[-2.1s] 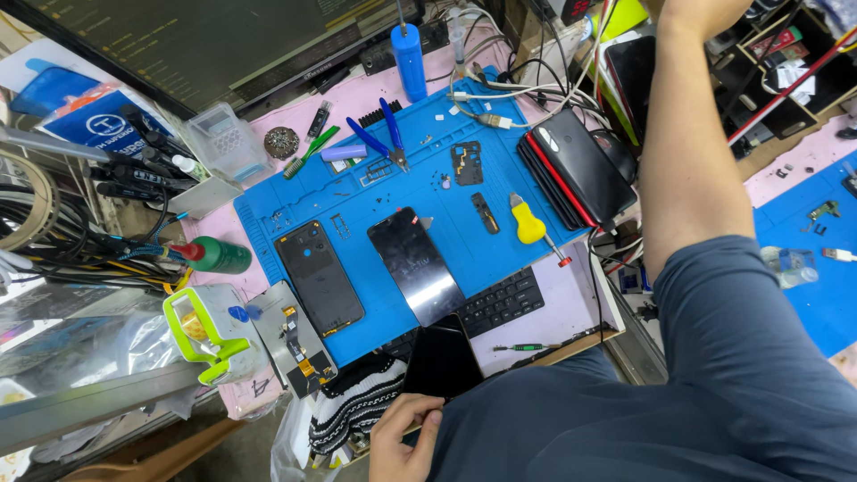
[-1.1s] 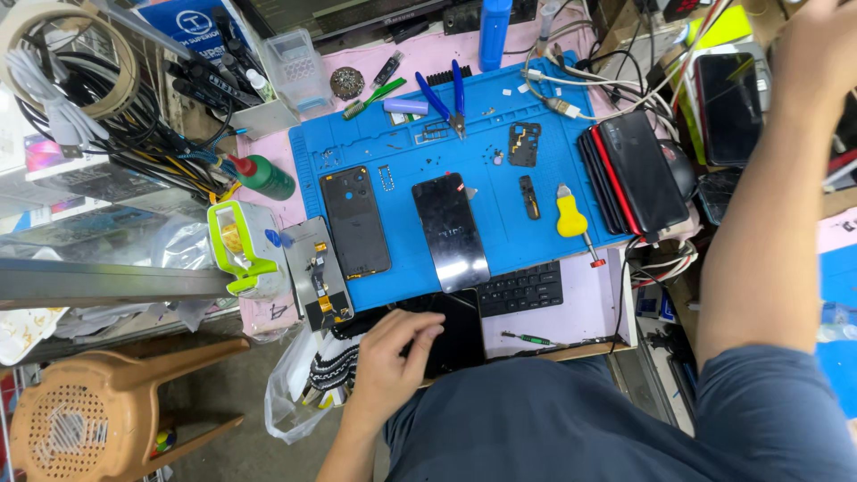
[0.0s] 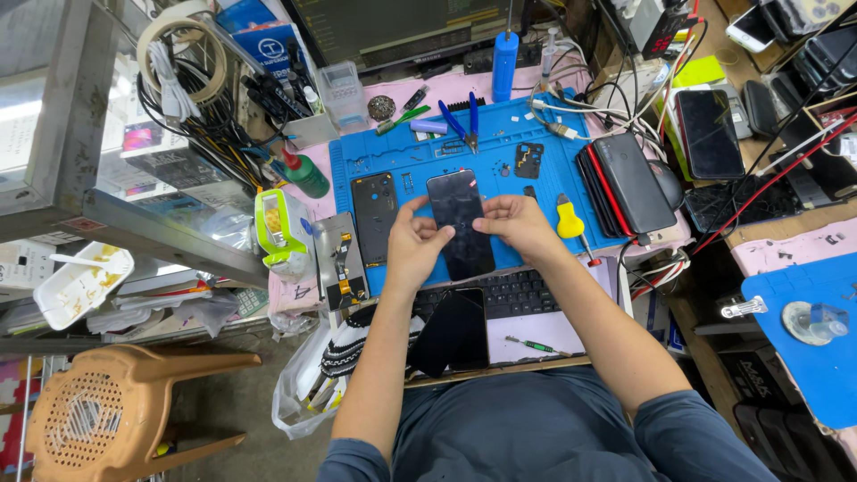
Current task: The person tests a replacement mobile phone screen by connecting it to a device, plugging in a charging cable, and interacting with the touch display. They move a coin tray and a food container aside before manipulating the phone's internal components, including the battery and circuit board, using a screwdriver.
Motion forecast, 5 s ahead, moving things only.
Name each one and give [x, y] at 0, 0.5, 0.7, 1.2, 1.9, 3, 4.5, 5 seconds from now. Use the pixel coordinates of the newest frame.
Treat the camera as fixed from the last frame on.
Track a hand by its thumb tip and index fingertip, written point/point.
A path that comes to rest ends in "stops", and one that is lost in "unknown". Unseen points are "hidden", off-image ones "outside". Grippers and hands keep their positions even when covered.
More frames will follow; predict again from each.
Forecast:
black phone with red screen tab: [461, 225] [460, 206] [460, 212] [460, 214] [462, 207] [471, 204] stops
left hand: [451, 231]/[426, 200] [450, 217]/[448, 201] [449, 220]/[447, 205] [451, 222]/[450, 206] [452, 220]/[446, 204] [450, 221]/[447, 191] stops
right hand: [477, 224]/[479, 212] [484, 211]/[481, 203] [483, 218]/[482, 207] [499, 213]/[471, 199] [512, 203]/[462, 196] [506, 193]/[463, 203] stops

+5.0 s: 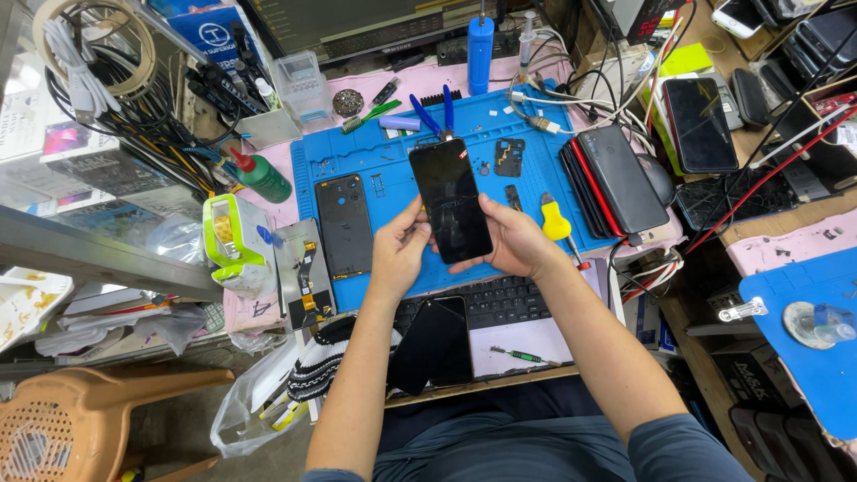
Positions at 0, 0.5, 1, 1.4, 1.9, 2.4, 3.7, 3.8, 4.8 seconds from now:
black and white patterned cloth: [316, 370] [316, 370] [316, 370] [316, 370] [316, 370] [316, 370] [330, 358] [326, 358] hidden
left hand: [429, 225]/[426, 190] [430, 226]/[426, 191] [430, 225]/[427, 191] [429, 226]/[426, 190] [428, 224]/[428, 193] [334, 323]/[340, 308] [302, 365]/[292, 354] [298, 369]/[285, 362] [94, 243]/[105, 239]

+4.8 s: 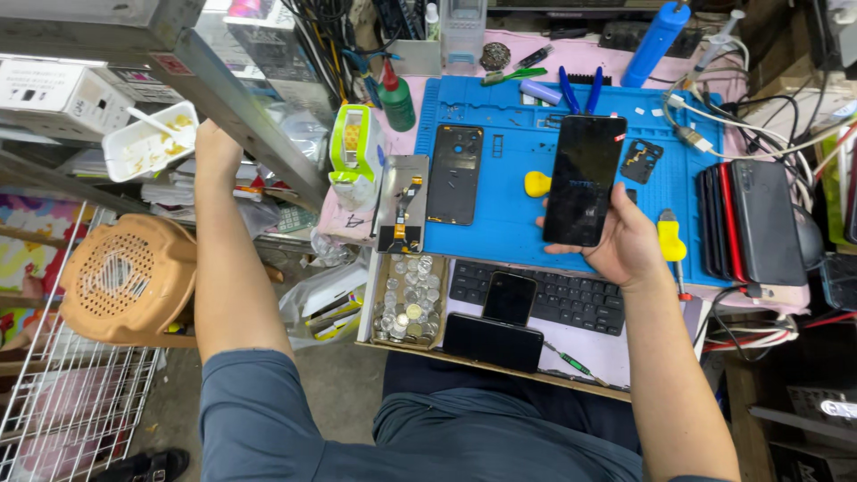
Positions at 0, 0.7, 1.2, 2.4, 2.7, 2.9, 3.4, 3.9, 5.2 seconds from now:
black phone with red screen tab: [583, 181] [581, 165] [584, 163] [577, 165] [579, 166] [578, 165] [577, 169] [575, 170] [571, 173]
white foam food container: [150, 142] [150, 143] [142, 155] [340, 306] [343, 293] [334, 294] [335, 285] [330, 291] [349, 290]
left hand: [237, 113]/[245, 113] [158, 163]/[125, 168] [142, 177]/[142, 178] [329, 294]/[337, 282] [334, 290]/[328, 285] [320, 286]/[319, 280] [311, 300]/[317, 287] [296, 293]/[312, 277] [357, 308]/[349, 282]

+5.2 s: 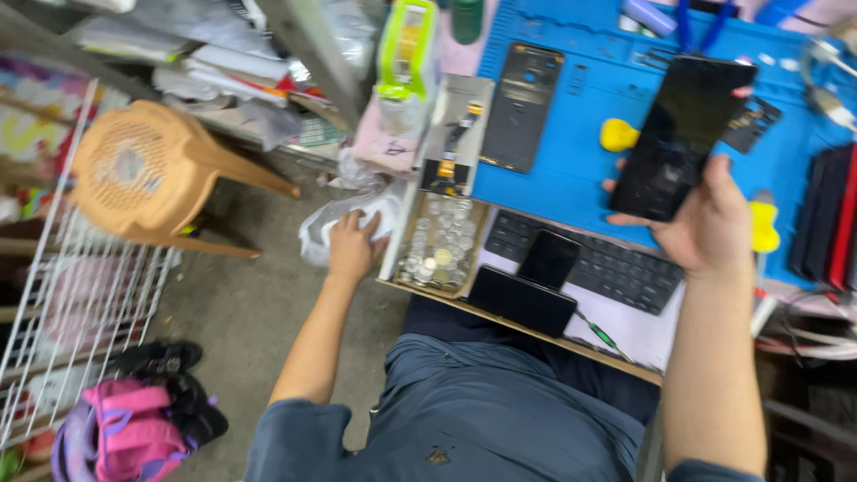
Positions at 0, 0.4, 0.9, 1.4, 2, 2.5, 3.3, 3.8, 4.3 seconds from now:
black phone with red screen tab: [680, 138] [682, 144] [693, 154] [695, 155] [699, 154] [682, 151] stops
white foam food container: [375, 221] [354, 231] stops
green precision screwdriver: [601, 335] [601, 335] [601, 335] [627, 364] [841, 230] [810, 213] [781, 237] stops
lime green tape dispenser: [408, 60] [408, 60] [408, 60] [408, 60] [408, 60] [408, 60] [408, 60] [398, 39] [399, 34]
left hand: [382, 242]/[376, 213] [369, 228]/[372, 222] [600, 341]/[600, 340] [605, 353]/[608, 345] [790, 301]/[803, 288] [818, 276]/[814, 276] [431, 126]/[373, 74] [409, 91]/[361, 53] [464, 163]/[408, 105]
right hand: [731, 155]/[651, 143] [738, 163]/[656, 147] [747, 169]/[667, 151] [752, 171]/[678, 152] [752, 174]/[677, 160] [740, 165]/[655, 151] [746, 161]/[660, 145] stops

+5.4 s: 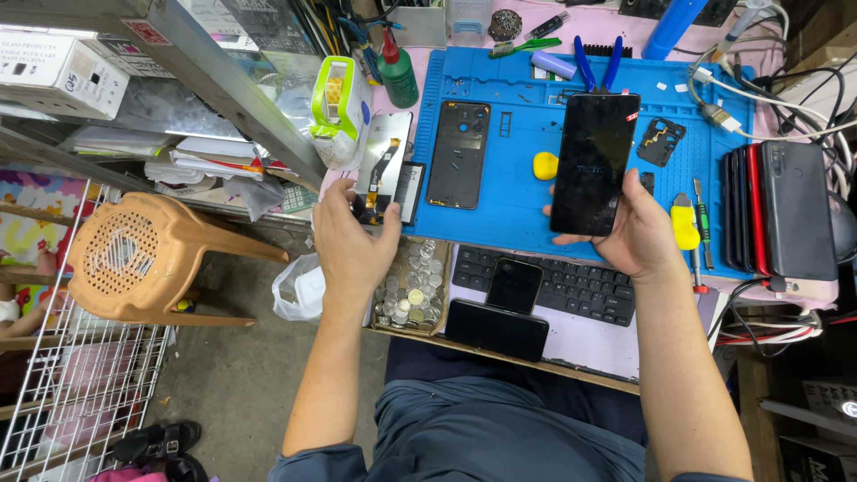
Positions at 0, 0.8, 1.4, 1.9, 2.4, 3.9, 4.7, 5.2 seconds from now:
black phone with red screen tab: [593, 165] [593, 165] [594, 165] [619, 159] [643, 153] stops
left hand: [394, 208]/[351, 180] [400, 201]/[351, 165] [401, 203]/[351, 162] [465, 210]/[456, 203] [558, 264]/[544, 204] [563, 245]/[561, 244] [581, 260]/[593, 246] [581, 274]/[589, 263]
right hand: [637, 166]/[576, 162] [636, 167]/[574, 164] [639, 168]/[575, 163] [674, 162]/[598, 154] [705, 164]/[627, 145] [683, 167]/[613, 157] stops

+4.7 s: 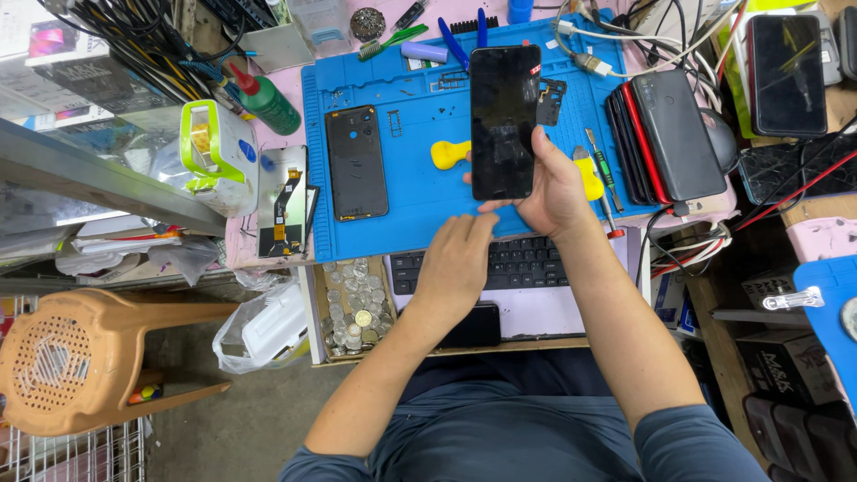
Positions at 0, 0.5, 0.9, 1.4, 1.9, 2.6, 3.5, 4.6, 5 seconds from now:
black phone with red screen tab: [505, 123] [504, 123] [505, 119] [505, 122] [506, 124] [505, 127] [501, 131] [486, 130] [498, 131]
left hand: [484, 242]/[490, 225] [493, 253]/[496, 241] [498, 241]/[500, 230] [481, 275]/[492, 269] [490, 293]/[499, 280] [501, 311]/[503, 315] [430, 359]/[389, 337] [413, 320]/[409, 317] [402, 316]/[398, 314]
right hand: [544, 125]/[486, 128] [542, 129]/[487, 128] [539, 126]/[488, 124] [541, 129]/[487, 128] [543, 130]/[489, 127] [540, 133]/[488, 131] [537, 139]/[487, 131] [511, 146]/[478, 131] [525, 144]/[492, 130]

